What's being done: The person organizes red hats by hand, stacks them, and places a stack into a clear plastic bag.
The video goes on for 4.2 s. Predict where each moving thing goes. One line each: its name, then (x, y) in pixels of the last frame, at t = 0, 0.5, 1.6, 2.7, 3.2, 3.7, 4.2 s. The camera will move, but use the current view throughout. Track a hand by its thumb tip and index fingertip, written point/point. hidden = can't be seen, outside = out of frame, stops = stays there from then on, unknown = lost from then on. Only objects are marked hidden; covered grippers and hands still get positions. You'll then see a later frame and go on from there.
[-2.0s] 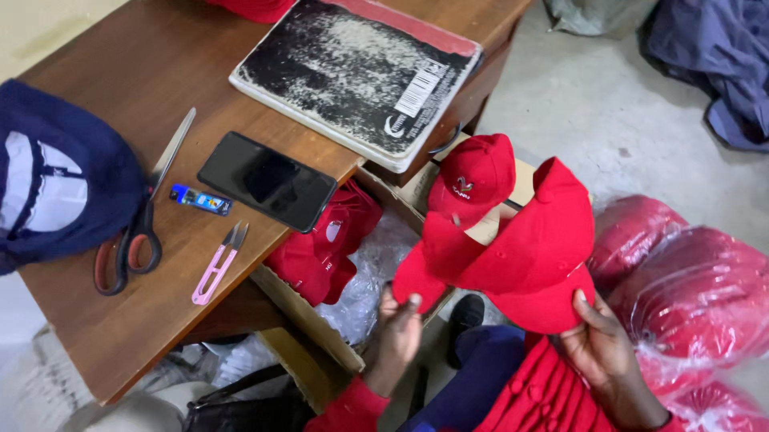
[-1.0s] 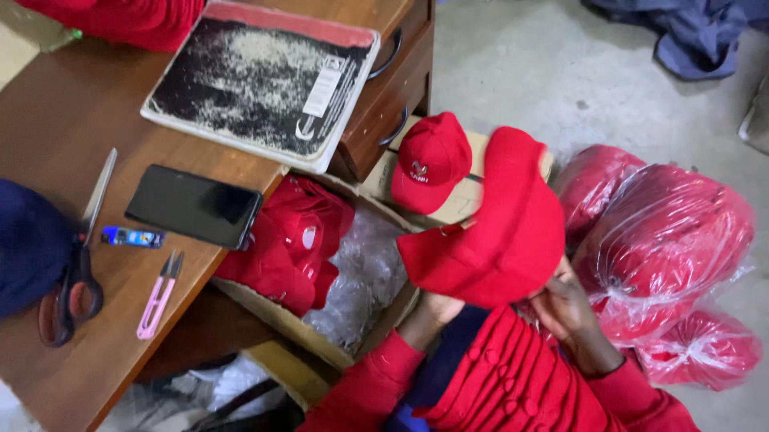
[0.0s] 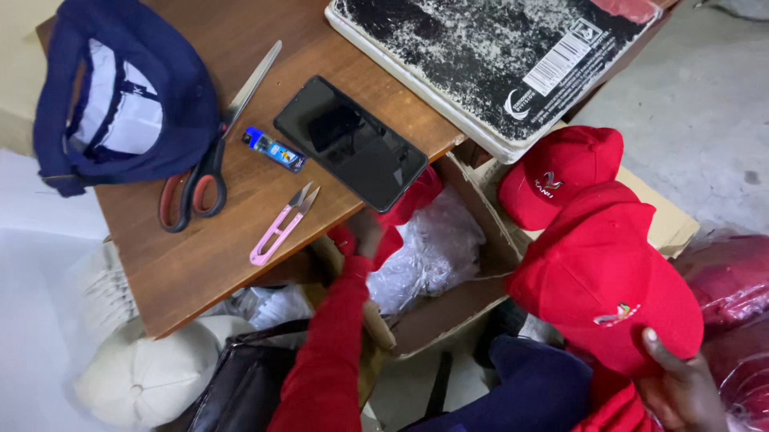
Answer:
short stack of red caps: (601, 270) (639, 249) (588, 270) (636, 261) (624, 243) (623, 265) (647, 261)
red cap with logo: (613, 294) (643, 275) hidden hidden hidden hidden hidden
red cap with logo: (375, 238) (405, 213) (594, 287) (644, 292) (632, 273) hidden hidden
red cap with logo: hidden hidden (393, 251) (376, 238) (412, 216) (622, 293) (670, 283)
left hand: (371, 221)/(372, 218) (380, 238)/(395, 219) (576, 298)/(550, 227) (356, 210)/(370, 206) (410, 229)/(396, 226) (610, 197)/(565, 222) (612, 219)/(606, 205)
right hand: (647, 331)/(647, 299) (665, 319)/(686, 281) (695, 321)/(654, 305) (680, 331)/(682, 299) (664, 316)/(672, 285) (712, 328)/(677, 352) (729, 329)/(681, 331)

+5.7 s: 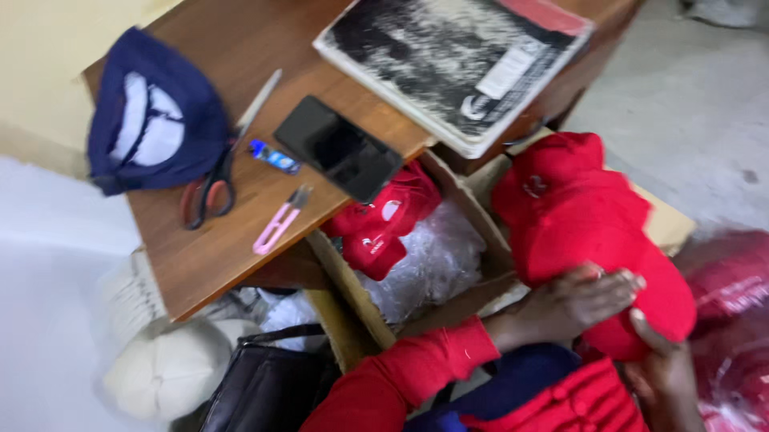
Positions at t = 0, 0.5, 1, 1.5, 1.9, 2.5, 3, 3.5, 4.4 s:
short stack of red caps: (591, 252) (626, 257) (632, 253) (639, 261) (647, 260) (671, 259) outside (695, 285) (653, 240)
red cap with logo: (601, 270) (636, 276) (643, 277) (651, 290) (659, 286) (680, 285) hidden hidden hidden
red cap with logo: hidden hidden hidden hidden hidden (487, 241) outside (693, 311) (648, 273)
red cap with logo: hidden hidden hidden (436, 271) (431, 263) (448, 280) stops
left hand: (594, 308)/(631, 293) (414, 194)/(404, 198) (395, 191)/(391, 186) (405, 268)/(408, 261) (412, 228)/(390, 227) (445, 233)/(439, 211) (760, 255)/outside (758, 370)/outside (658, 361)/(694, 358)
right hand: (640, 316)/(636, 284) (661, 314)/(657, 291) (665, 314)/(668, 288) (675, 332)/(695, 297) (683, 334)/(698, 305) (713, 329)/(728, 309) outside outside/(764, 346) (684, 355)/(677, 328)

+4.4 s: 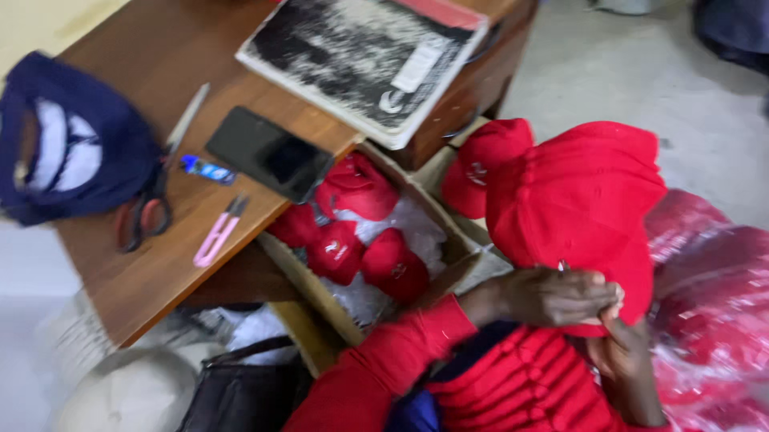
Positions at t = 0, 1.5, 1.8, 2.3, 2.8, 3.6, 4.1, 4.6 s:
short stack of red caps: (574, 210) (595, 235) (586, 226) (583, 228) (600, 226) (606, 227) (649, 214) (633, 212)
red cap with logo: (394, 266) (615, 240) (598, 249) (582, 248) (595, 256) (605, 241) hidden hidden
red cap with logo: (335, 252) (335, 252) (335, 252) (335, 252) (335, 252) (386, 223) (595, 240) (606, 238)
left hand: (588, 317)/(615, 309) (601, 190)/(609, 172) (608, 295)/(634, 275) (587, 294)/(613, 281) (382, 273)/(361, 267) (384, 247)/(381, 246) (542, 264)/(547, 243) (541, 268)/(548, 219)
right hand: (614, 309)/(607, 286) (624, 287)/(606, 277) (655, 295)/(615, 270) (608, 277)/(608, 270) (641, 296)/(620, 276) (627, 287)/(625, 270) (628, 284)/(624, 274) (648, 288)/(629, 274)

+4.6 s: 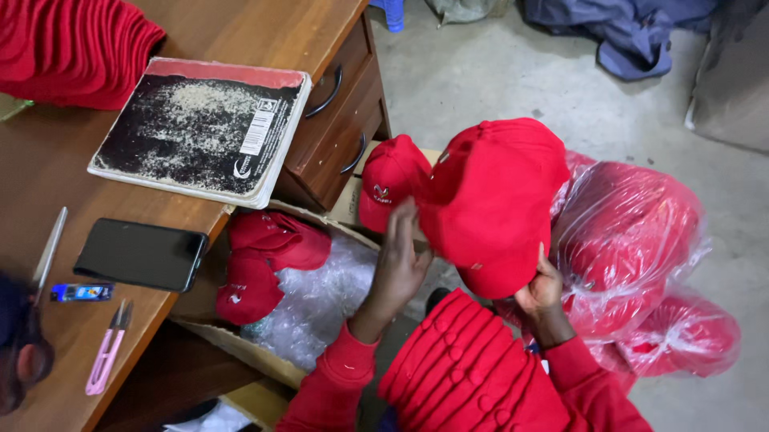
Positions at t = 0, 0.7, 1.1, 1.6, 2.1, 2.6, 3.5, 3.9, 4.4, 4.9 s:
long stack of red caps: (471, 370) (471, 370) (471, 370) (471, 370) (471, 370) (471, 370) (471, 370) (471, 370) (471, 370) (484, 416)
short stack of red caps: (505, 186) (462, 204) (478, 203) (481, 203) (490, 199) (464, 223) (446, 259) (447, 235) (401, 240) (379, 315)
red cap with logo: (487, 216) (492, 299) (487, 246) (485, 242) (491, 239) hidden hidden hidden hidden hidden
left hand: (435, 264)/(423, 220) (479, 341)/(489, 288) (453, 206)/(448, 193) (509, 258)/(522, 233) (446, 234)/(382, 186) (413, 270)/(405, 203) (420, 325)/(401, 305) (427, 299)/(396, 216) (405, 286)/(368, 232) (387, 370)/(348, 314)
right hand: (541, 245)/(523, 238) (520, 262)/(508, 244) (536, 255)/(517, 242) (551, 245)/(522, 237) (529, 256)/(521, 240) (516, 264)/(504, 245) (499, 260)/(491, 242) (492, 256)/(487, 239) (465, 267)/(453, 281) (489, 308)/(463, 303)

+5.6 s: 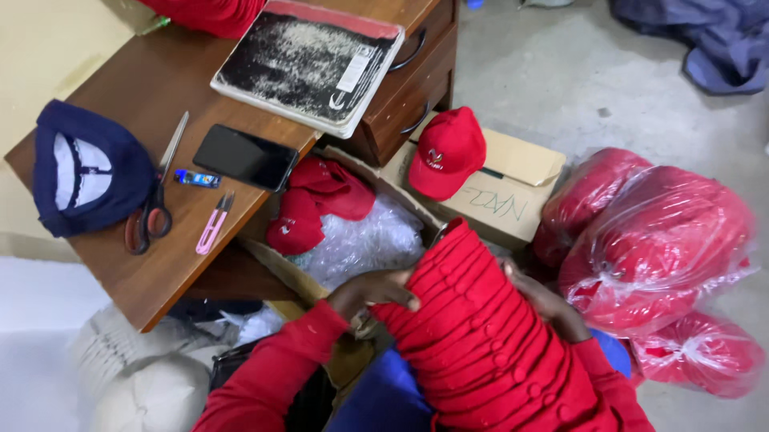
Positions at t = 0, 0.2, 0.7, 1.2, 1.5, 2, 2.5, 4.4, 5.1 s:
long stack of red caps: (493, 348) (489, 341) (485, 331) (450, 306) (484, 305) stops
red cap with logo: (294, 223) (294, 223) (294, 223) (346, 223) (382, 222) (451, 221) (440, 202) hidden hidden
red cap with logo: (333, 187) (333, 187) (333, 187) (333, 187) (333, 187) hidden hidden hidden (365, 212)
small bunch of red caps: hidden hidden hidden hidden hidden hidden hidden (455, 196) (476, 181)
left hand: (432, 325)/(444, 268) (432, 327)/(453, 290) (431, 315)/(452, 315) (355, 213)/(357, 200) (341, 212)/(342, 213) (403, 252)/(403, 246) (355, 184)/(350, 179) (359, 192)/(355, 187) (344, 227)/(338, 217)
right hand: (510, 278)/(494, 272) (498, 274)/(484, 268) (491, 268)/(476, 241) (439, 264)/(436, 267) (437, 258)/(432, 244) (451, 219)/(443, 213) (458, 211)/(451, 208) (478, 207)/(473, 200) (488, 205)/(488, 193)

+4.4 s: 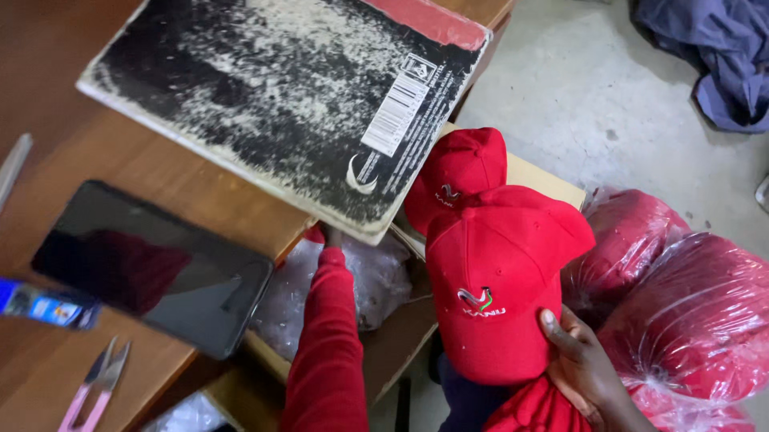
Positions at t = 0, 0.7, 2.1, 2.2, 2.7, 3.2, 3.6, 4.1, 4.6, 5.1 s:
long stack of red caps: (538, 410) (538, 410) (538, 410) (538, 410) outside outside outside outside outside outside
small bunch of red caps: (502, 282) (534, 265) (491, 332) (484, 335) (438, 343) (475, 396) outside hidden hidden hidden
left hand: (334, 204)/(329, 196) (321, 274)/(312, 257) (403, 405)/(424, 325) (401, 416)/(428, 313) (440, 347)/(429, 310) outside/(494, 395) outside outside outside outside
right hand: (545, 317)/(525, 288) (556, 311)/(547, 282) (529, 361)/(542, 293) (529, 356)/(538, 293) (529, 339)/(509, 336) (543, 389)/(516, 341) outside/(557, 403) (587, 384)/(533, 354) (546, 382)/(503, 359) (489, 420)/(476, 404)

